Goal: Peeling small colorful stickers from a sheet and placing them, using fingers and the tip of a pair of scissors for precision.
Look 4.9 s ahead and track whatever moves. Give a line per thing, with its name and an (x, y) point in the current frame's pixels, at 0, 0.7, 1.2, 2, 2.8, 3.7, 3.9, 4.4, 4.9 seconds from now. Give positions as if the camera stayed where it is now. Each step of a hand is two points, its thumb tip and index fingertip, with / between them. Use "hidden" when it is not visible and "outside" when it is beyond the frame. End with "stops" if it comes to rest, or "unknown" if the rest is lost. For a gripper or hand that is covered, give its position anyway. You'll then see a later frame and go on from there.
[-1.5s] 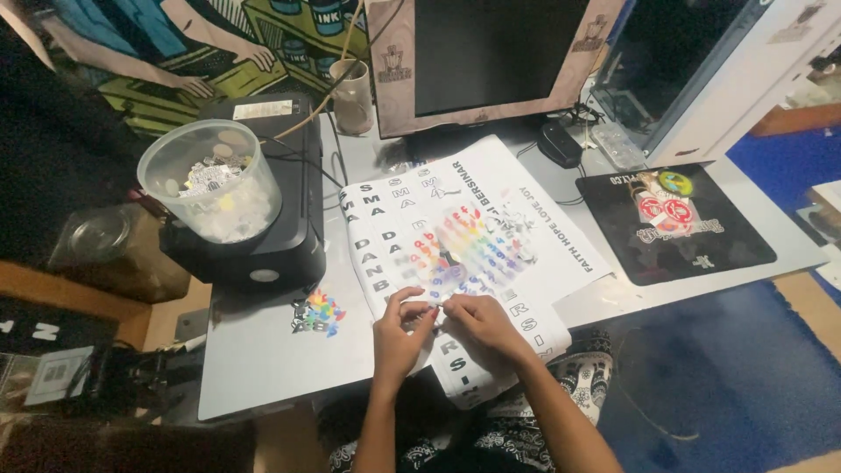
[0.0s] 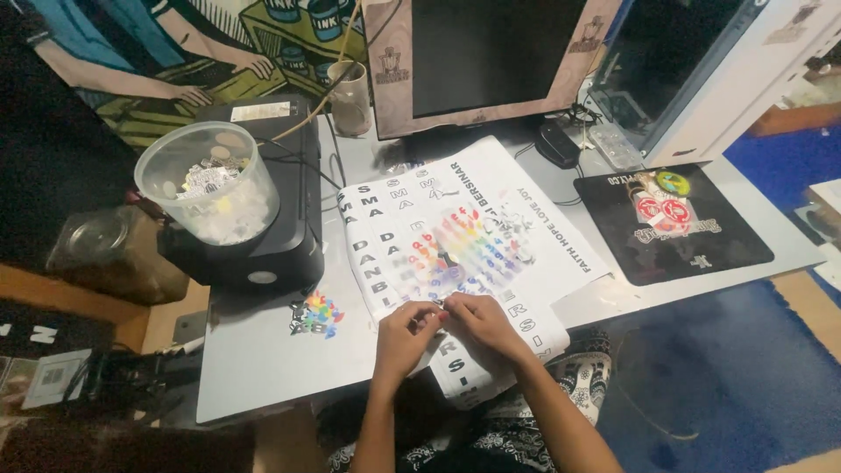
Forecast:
left hand: (446, 315)/(440, 313) (437, 311)/(437, 308) (438, 314)/(438, 309) (440, 316)/(442, 313) (426, 305)/(429, 304) stops
right hand: (446, 296)/(454, 320) (440, 298)/(452, 322) (441, 300)/(451, 323) (441, 313)/(442, 306) (447, 293)/(437, 298) (440, 303)/(435, 307) stops

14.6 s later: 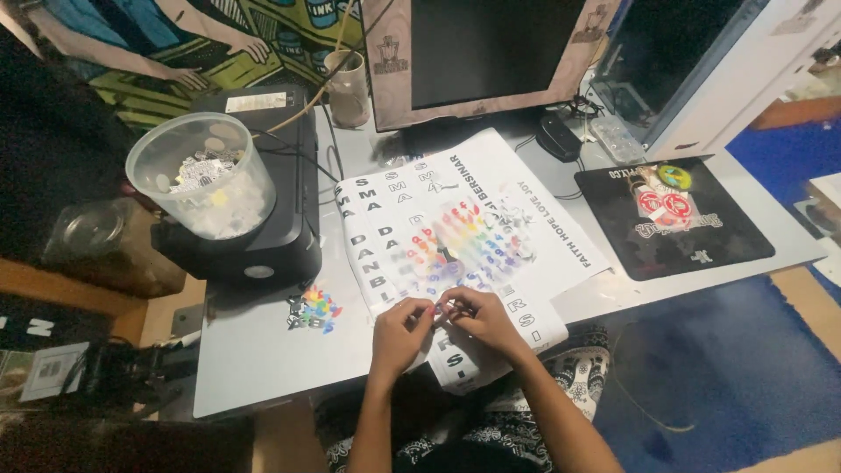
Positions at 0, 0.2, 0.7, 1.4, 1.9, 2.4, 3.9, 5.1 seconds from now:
right hand: (444, 314)/(437, 301) (444, 312)/(443, 296) (439, 301)/(435, 312) (439, 300)/(439, 314) (438, 301)/(442, 318) (436, 302)/(441, 318) (437, 302)/(431, 294) (442, 305)/(438, 296)

